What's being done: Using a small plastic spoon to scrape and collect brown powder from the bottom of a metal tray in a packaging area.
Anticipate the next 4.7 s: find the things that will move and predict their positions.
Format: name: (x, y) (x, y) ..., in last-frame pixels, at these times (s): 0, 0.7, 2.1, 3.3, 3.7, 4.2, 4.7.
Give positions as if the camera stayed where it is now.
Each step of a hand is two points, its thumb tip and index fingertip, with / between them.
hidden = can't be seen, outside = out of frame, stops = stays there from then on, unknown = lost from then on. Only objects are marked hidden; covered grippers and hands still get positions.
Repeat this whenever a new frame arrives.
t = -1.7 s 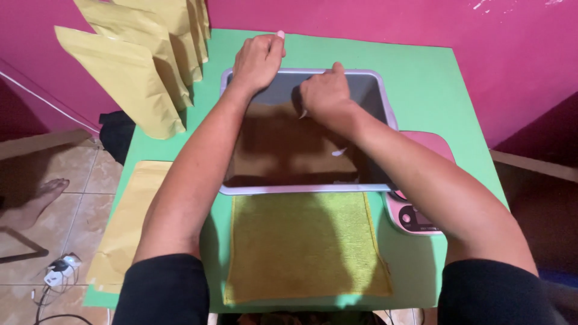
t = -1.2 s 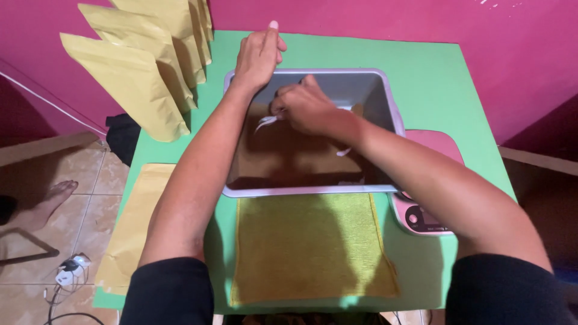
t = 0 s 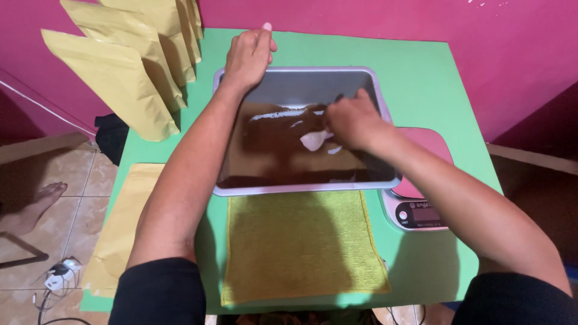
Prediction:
small white plastic spoon: (321, 137) (335, 117) (331, 111) (315, 143) (313, 136) (314, 139) (317, 135)
right hand: (330, 126)/(336, 139) (353, 95)/(349, 104) (347, 89)/(347, 93) (324, 121)/(327, 130) (328, 117)/(331, 128) (329, 120)/(333, 133) (327, 119)/(338, 132)

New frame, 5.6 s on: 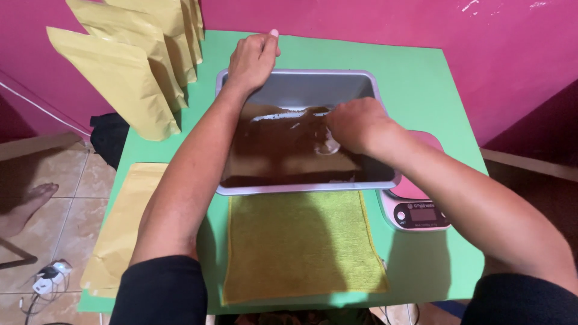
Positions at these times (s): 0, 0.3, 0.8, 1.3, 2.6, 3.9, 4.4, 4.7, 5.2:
small white plastic spoon: (331, 142) (318, 152) (326, 143) (326, 140) (319, 141) (298, 114) (284, 123) (320, 124) (304, 148)
gray rectangular tray: (305, 132) (305, 131) (304, 132) (299, 128) stops
left hand: (273, 31)/(276, 60) (273, 31)/(276, 60) (276, 35)/(272, 64) (291, 65)/(272, 70) (279, 65)/(265, 79) (278, 64)/(265, 74) (276, 62)/(264, 74) (277, 63)/(266, 77) (279, 63)/(266, 79)
right hand: (334, 133)/(345, 136) (321, 146)/(328, 144) (339, 137)/(345, 146) (336, 138)/(341, 144) (317, 145)/(323, 139) (316, 111)/(310, 114) (308, 114)/(284, 122) (322, 97)/(328, 107) (316, 148)/(294, 142)

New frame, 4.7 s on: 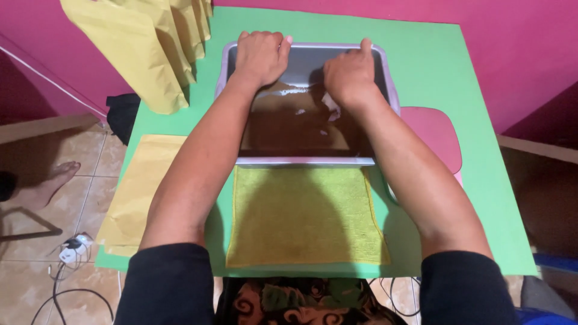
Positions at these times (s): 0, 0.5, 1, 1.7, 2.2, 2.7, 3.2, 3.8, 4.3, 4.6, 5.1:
small white plastic spoon: (331, 101) (314, 123) (321, 119) stops
left hand: (288, 38)/(277, 54) (290, 38)/(277, 56) (333, 36)/(318, 43) (349, 37)/(325, 46) (338, 35)/(350, 10) (321, 30)/outside (328, 36)/(342, 22) (350, 82)/(375, 29) (338, 65)/(373, 26) (341, 94)/(345, 69) (350, 89)/(375, 51)
right hand: (333, 73)/(340, 84) (326, 124)/(304, 118) (310, 69)/(292, 29) (297, 74)/(305, 13) (313, 63)/(310, 16) (354, 49)/(337, 25) (359, 38)/(349, 15) (332, 36)/(337, 2) (320, 37)/outside (331, 38)/(329, 49) (330, 43)/(328, 44)

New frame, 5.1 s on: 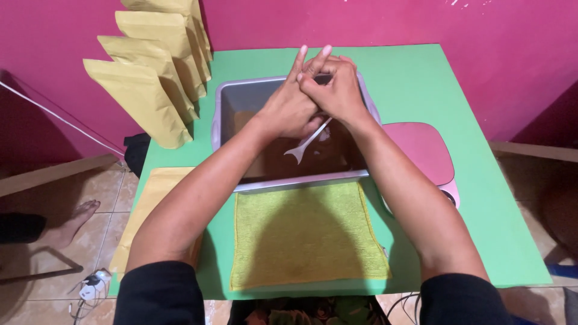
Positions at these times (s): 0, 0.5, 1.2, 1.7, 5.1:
small white plastic spoon: (307, 143) (307, 143) (301, 141) (315, 129) (352, 145)
left hand: (327, 114)/(345, 80) (298, 91)/(313, 72) (272, 76)/(265, 85) stops
right hand: (302, 78)/(302, 79) (311, 68)/(304, 61) (304, 137)/(309, 135) (321, 93)/(326, 96) unknown

